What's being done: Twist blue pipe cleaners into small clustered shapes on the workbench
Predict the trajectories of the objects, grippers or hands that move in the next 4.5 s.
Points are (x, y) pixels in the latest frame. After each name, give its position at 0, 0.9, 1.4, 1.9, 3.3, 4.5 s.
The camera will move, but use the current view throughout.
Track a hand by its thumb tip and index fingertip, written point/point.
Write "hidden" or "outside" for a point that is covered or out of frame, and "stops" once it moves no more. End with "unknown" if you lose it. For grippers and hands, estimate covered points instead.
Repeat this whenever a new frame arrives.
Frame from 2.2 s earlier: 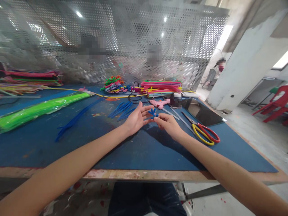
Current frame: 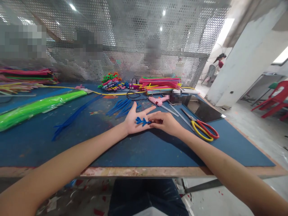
small branched blue pipe cleaner cluster: (143, 122) (156, 106) (151, 114) (153, 113) (152, 113) hidden
left hand: (138, 102)/(157, 107) (134, 99)/(155, 103) (148, 108)/(155, 103) (153, 111)/(159, 108) (155, 117)/(153, 112) (155, 118)/(154, 109)
right hand: (151, 125)/(147, 121) (156, 115)/(158, 117) (153, 122)/(154, 124) (150, 121)/(155, 125) (151, 120)/(150, 125) (152, 122)/(151, 126)

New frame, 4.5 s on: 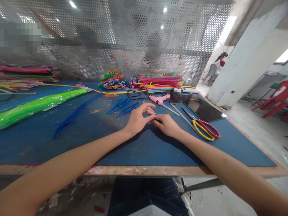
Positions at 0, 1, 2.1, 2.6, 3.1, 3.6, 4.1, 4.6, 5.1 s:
small branched blue pipe cleaner cluster: hidden (154, 111) (154, 119) (155, 120) (156, 115) (155, 113) (155, 118) (154, 120) (154, 121)
left hand: (156, 116)/(155, 107) (154, 110)/(153, 112) (155, 113)/(153, 116) (154, 117)/(153, 117) (154, 117)/(153, 115) (154, 116)/(153, 117) (154, 122)/(153, 123) (152, 126)/(152, 125) (151, 127)/(152, 128)
right hand: (153, 121)/(152, 125) (153, 116)/(154, 122) (157, 118)/(156, 116) (158, 118)/(157, 119) (160, 115)/(159, 115) (161, 114)/(157, 112) (156, 123)/(158, 123) (155, 126)/(157, 126) (156, 128)/(158, 130)

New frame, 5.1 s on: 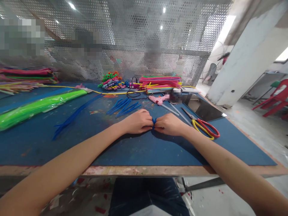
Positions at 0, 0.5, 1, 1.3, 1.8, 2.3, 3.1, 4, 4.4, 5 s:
small branched blue pipe cleaner cluster: (154, 121) (153, 122) (152, 114) (150, 110) (150, 110) (152, 109) (151, 109) (146, 115) (153, 114) (155, 117)
left hand: (151, 128)/(151, 128) (151, 129)/(147, 131) (152, 119)/(150, 119) (150, 115)/(148, 115) (151, 115)/(148, 115) (151, 112)/(150, 112) (151, 112)/(150, 113) (150, 114)/(150, 110) (132, 103)/(132, 103) (130, 107)/(129, 109)
right hand: (156, 128)/(158, 130) (154, 129)/(158, 132) (158, 117)/(156, 114) (153, 117)/(155, 121) (154, 116)/(156, 121) (154, 114)/(154, 118) (154, 114)/(154, 118) (152, 120)/(152, 125) (156, 115)/(158, 118) (160, 112)/(159, 113)

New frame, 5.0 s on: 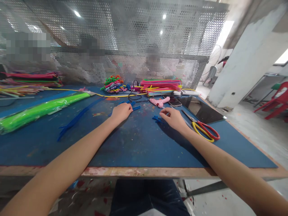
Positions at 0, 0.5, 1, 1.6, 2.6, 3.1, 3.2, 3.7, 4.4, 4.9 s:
long blue pipe cleaner strands: hidden (130, 103) (155, 118) hidden (164, 131) (165, 135) (165, 135) (164, 133) stops
left hand: (132, 110)/(131, 111) (129, 100)/(129, 99) (154, 119)/(154, 120) (154, 119)/(154, 118) (156, 115)/(155, 114) (157, 116)/(153, 116) (158, 115)/(153, 116) (157, 113)/(153, 120) (158, 112)/(154, 116) (156, 112)/(154, 116)
right hand: (161, 114)/(160, 115) (162, 114)/(160, 115) (156, 117)/(155, 118) (154, 120)/(152, 121) (155, 116)/(154, 121) (155, 119)/(156, 124) (155, 118)/(156, 122) (156, 119)/(158, 126) (157, 113)/(158, 119) (155, 117)/(157, 123)

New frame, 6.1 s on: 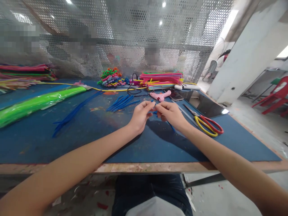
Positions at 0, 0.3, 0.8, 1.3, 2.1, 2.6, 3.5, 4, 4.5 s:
long blue pipe cleaner strands: (166, 121) (164, 117) (162, 117) (161, 118) (144, 120) (142, 113) (137, 119) (146, 100) (159, 110)
left hand: (156, 104)/(153, 107) (155, 102)/(156, 104) (156, 101)/(155, 104) (155, 101)/(154, 103) (153, 101)/(153, 102) (157, 107)/(153, 110) (154, 118)/(152, 118) (154, 109)/(153, 108) (154, 121)/(154, 119)
right hand: (156, 107)/(157, 114) (158, 106)/(156, 111) (158, 109)/(157, 112) (156, 110)/(159, 115) (157, 109)/(155, 109) (158, 111)/(156, 106) (155, 119)/(154, 119) (159, 111)/(157, 112) (157, 121)/(155, 124)

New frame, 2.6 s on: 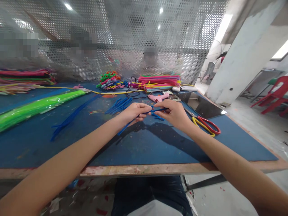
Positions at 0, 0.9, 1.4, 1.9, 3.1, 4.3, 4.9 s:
long blue pipe cleaner strands: (140, 116) (135, 121) (143, 102) (157, 112) (151, 109) (149, 106) (154, 106)
left hand: (154, 110)/(151, 112) (152, 120)/(150, 120) (151, 111)/(150, 111) (152, 123)/(152, 121) (157, 121)/(152, 122) (154, 109)/(151, 111) (147, 104)/(145, 100)
right hand: (156, 113)/(154, 109) (153, 121)/(151, 122) (156, 113)/(155, 114) (155, 123)/(153, 126) (156, 117)/(155, 118) (154, 112)/(154, 109) (156, 109)/(158, 115)

